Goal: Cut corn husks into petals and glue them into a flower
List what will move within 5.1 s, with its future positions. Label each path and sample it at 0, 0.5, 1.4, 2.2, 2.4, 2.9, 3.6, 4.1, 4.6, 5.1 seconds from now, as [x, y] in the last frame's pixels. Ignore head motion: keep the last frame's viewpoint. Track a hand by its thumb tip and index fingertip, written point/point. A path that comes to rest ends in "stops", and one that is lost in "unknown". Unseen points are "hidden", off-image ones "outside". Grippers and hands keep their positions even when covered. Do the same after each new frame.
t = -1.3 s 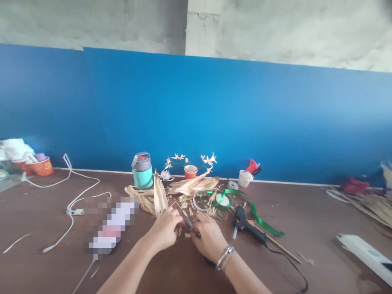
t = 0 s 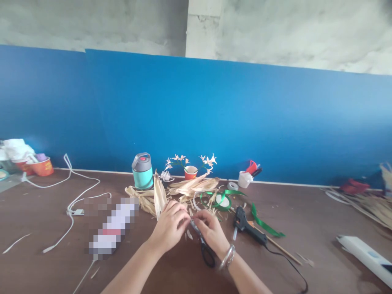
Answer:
small corn husk petal: [191, 216] [190, 218] [184, 216] [191, 222] [186, 221] [176, 219] [181, 216] [191, 219] stops
left hand: [188, 218]/[191, 221] [187, 222]/[192, 222] [181, 216]/[183, 217] [184, 219]/[186, 224] [184, 220]/[186, 226] [173, 220]/[174, 224] [177, 216]/[179, 219] [190, 219]/[190, 223] [174, 207]/[180, 196] [187, 218]/[192, 219]

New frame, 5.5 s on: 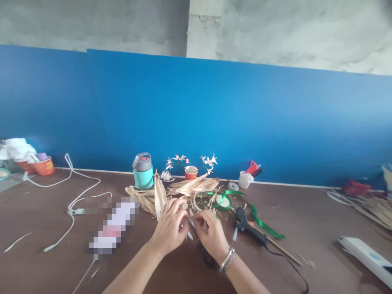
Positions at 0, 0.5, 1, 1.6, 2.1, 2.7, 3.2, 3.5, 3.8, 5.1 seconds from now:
small corn husk petal: [191, 218] [191, 218] [192, 221] [193, 223] [191, 218] [191, 221] [182, 216] [176, 216] [177, 217] [191, 219]
left hand: [185, 221]/[189, 220] [188, 221]/[191, 223] [187, 222]/[191, 224] [184, 218]/[186, 221] [187, 219]/[191, 221] [183, 218]/[187, 222] [174, 219]/[185, 220] [172, 218]/[175, 221] [173, 219]/[176, 222] [187, 222]/[190, 226]

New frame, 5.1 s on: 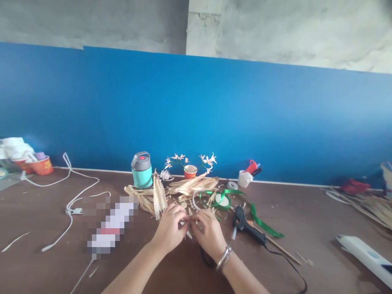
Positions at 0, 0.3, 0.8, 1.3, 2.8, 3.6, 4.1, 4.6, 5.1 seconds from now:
small corn husk petal: [190, 218] [191, 219] [192, 219] [189, 218] [191, 219] [191, 219] [181, 214] [183, 211] [182, 219]
left hand: [186, 221]/[189, 225] [186, 220]/[189, 222] [188, 218]/[193, 220] [186, 220]/[190, 223] [186, 221]/[189, 224] [186, 218]/[189, 220] [178, 213]/[179, 218] [176, 214]/[186, 209] [175, 216]/[180, 215]
right hand: [194, 222]/[191, 224] [194, 220]/[194, 226] [193, 217]/[194, 224] [195, 220]/[193, 224] [195, 220]/[192, 226] [197, 219]/[195, 225] [203, 215]/[200, 220] stops

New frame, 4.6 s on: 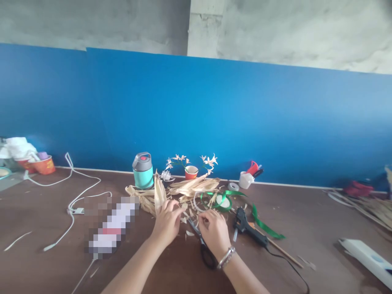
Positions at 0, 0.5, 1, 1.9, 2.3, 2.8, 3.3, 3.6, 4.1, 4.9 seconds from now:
small corn husk petal: [184, 212] [183, 219] [180, 217] [191, 218] [191, 219] [190, 217] [191, 220] [191, 221] [191, 219] [182, 209]
left hand: [177, 215]/[186, 210] [175, 216]/[181, 215] [177, 214]/[179, 217] [187, 222]/[190, 221] [187, 218]/[189, 222] [185, 220]/[190, 224] [186, 222]/[189, 225] [184, 219]/[187, 223] [187, 221]/[190, 221] [177, 210]/[180, 213]
right hand: [203, 217]/[200, 223] [203, 217]/[200, 223] [202, 219]/[199, 224] [195, 220]/[193, 224] [196, 220]/[194, 224] [195, 222]/[191, 222] [196, 222]/[194, 227] [198, 221]/[196, 226] [196, 221]/[193, 225] [203, 216]/[200, 220]

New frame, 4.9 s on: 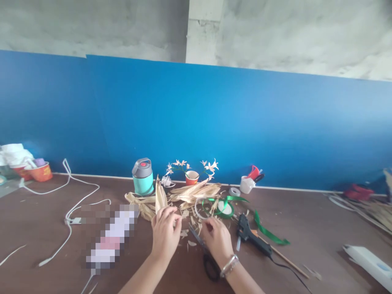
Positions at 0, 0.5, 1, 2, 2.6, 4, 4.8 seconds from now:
small corn husk petal: [183, 217] [182, 221] [170, 205] [164, 206] [170, 207] [182, 212] hidden
left hand: [179, 219]/[181, 222] [179, 221]/[181, 226] [161, 214]/[170, 206] [162, 213]/[167, 205] [167, 211]/[170, 209] [179, 223]/[184, 214] [182, 233]/[192, 217]
right hand: [205, 225]/[202, 229] [210, 221]/[204, 219] [209, 223]/[203, 217] [218, 208]/[213, 206] [201, 216]/[194, 218] [203, 221]/[198, 223] [195, 235]/[191, 237]

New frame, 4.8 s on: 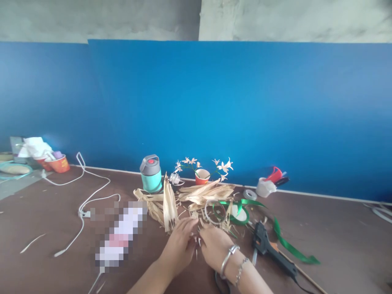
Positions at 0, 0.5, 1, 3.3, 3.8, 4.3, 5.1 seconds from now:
thin corn husk strip: hidden hidden hidden hidden hidden [166, 206] [187, 218]
left hand: [190, 237]/[201, 222] [175, 223]/[181, 210] [163, 221]/[168, 204] unknown
right hand: [205, 241]/[200, 241] [195, 214]/[191, 216] [186, 214]/[184, 214] unknown

